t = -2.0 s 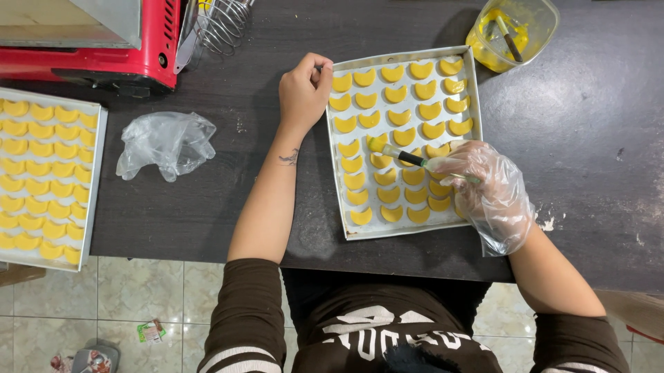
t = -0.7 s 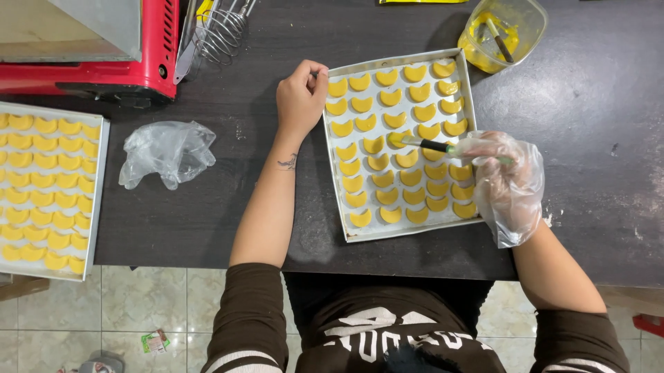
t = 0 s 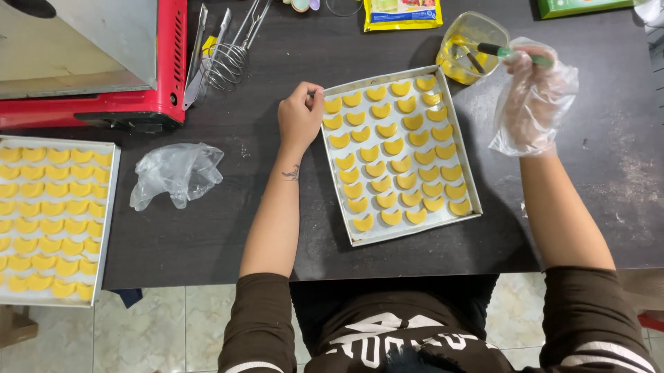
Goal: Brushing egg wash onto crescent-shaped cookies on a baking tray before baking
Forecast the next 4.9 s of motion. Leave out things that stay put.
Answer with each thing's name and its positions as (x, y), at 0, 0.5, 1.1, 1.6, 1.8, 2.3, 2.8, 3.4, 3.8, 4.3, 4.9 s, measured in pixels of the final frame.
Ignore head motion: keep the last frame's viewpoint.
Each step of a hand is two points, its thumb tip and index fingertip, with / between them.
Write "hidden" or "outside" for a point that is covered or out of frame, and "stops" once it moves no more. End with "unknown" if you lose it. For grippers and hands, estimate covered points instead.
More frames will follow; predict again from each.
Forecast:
green-handled pastry brush with black grip: (498, 51) (484, 50) (508, 53) (478, 127) (460, 146) (398, 172) (387, 174) (385, 173) (384, 173) (384, 179) (379, 183)
right hand: (524, 51)/(511, 55) (499, 42)/(488, 50) (549, 48)/(527, 50) (517, 112)/(507, 126) (506, 135)/(487, 144) (428, 176)/(411, 174) (412, 182)/(400, 177) (411, 184)/(398, 177) (408, 184)/(395, 177) (409, 187)/(397, 184) (404, 193)/(392, 187)

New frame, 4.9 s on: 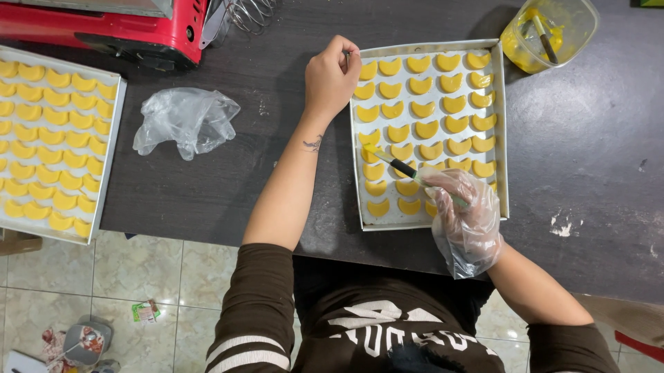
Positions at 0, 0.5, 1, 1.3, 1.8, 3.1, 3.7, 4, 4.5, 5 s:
green-handled pastry brush with black grip: (414, 173) (401, 173) (436, 173) (458, 177) (437, 181) (446, 183) (464, 156) (460, 157) (463, 154) (471, 151)
right hand: (441, 190)/(427, 179) (418, 192)/(407, 180) (471, 185)/(453, 178) (491, 195)/(470, 182) (459, 196)/(445, 190) (474, 203)/(458, 193) (503, 150)/(484, 155) (494, 147)/(479, 155) (499, 143)/(481, 151) (510, 143)/(492, 147)

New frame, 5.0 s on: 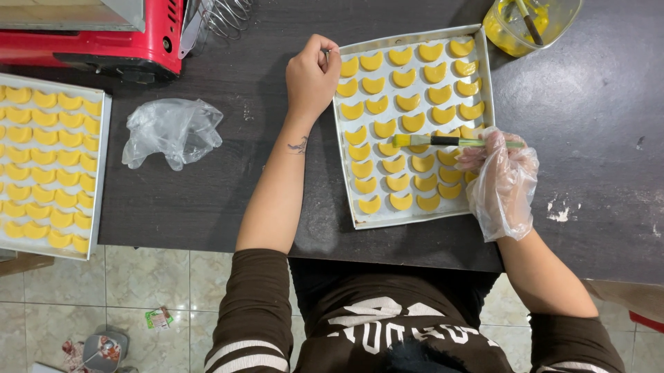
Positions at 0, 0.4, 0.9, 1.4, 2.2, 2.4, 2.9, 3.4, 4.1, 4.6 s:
green-handled pastry brush with black grip: (459, 142) (457, 144) (460, 144) (467, 141) (459, 146) (494, 136) (478, 137) (485, 136) (493, 129) (483, 138)
right hand: (496, 131)/(480, 136) (494, 131)/(480, 139) (501, 130)/(483, 139) (508, 131)/(486, 136) (498, 132)/(482, 140) (547, 126)/(524, 138) (521, 116)/(502, 132) (532, 114)/(511, 130) (544, 119)/(522, 126) (516, 129)/(511, 116)

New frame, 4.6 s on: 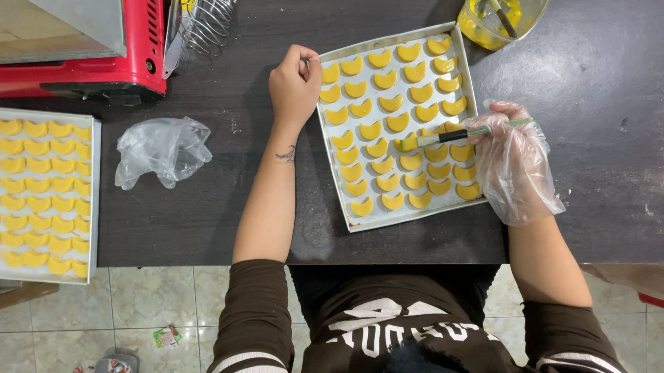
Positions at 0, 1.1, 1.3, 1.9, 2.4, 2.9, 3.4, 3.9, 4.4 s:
green-handled pastry brush with black grip: (466, 133) (463, 130) (462, 130) (461, 130) (466, 127) (473, 125) (478, 122) (473, 125) (469, 128)
right hand: (497, 121)/(492, 109) (492, 121)/(494, 121) (491, 122)/(491, 120) (491, 119)/(493, 121) (495, 114)/(499, 120) (502, 112)/(506, 118) (507, 108)/(509, 114) (504, 115)/(505, 118) (499, 118)/(497, 124)

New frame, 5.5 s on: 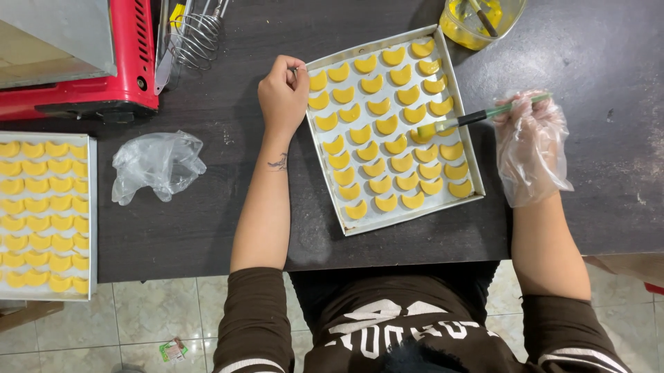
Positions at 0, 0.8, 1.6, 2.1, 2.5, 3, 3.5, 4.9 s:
green-handled pastry brush with black grip: (485, 114) (479, 116) (486, 115) (491, 113) (497, 111) (545, 80) (510, 6) (523, 100)
right hand: (519, 100)/(515, 106) (515, 98)/(507, 104) (524, 105)/(520, 104) (527, 94)/(522, 104) (536, 90)/(529, 102) (592, 79)/(583, 84) (533, 12)/(531, 4) (568, 87)/(563, 90)

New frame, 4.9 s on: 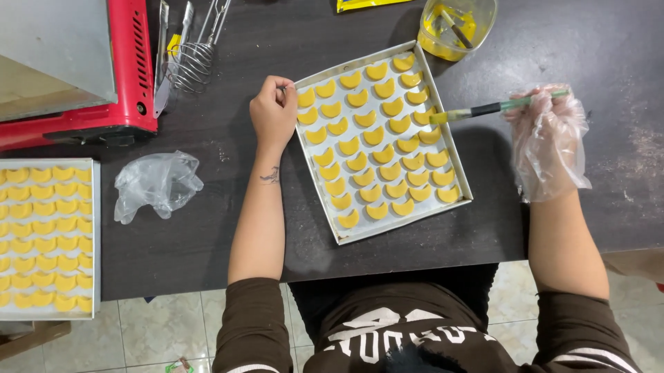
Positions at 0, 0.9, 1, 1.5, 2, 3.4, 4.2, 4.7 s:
green-handled pastry brush with black grip: (499, 107) (482, 118) (486, 113) (481, 119) (489, 116) (493, 118) (498, 120) (475, 147)
right hand: (539, 92)/(536, 96) (520, 104)/(516, 110) (525, 102)/(522, 108) (520, 105)/(513, 111) (530, 99)/(525, 107) (537, 103)/(526, 109) (539, 104)/(530, 109) (486, 165)/(488, 178)

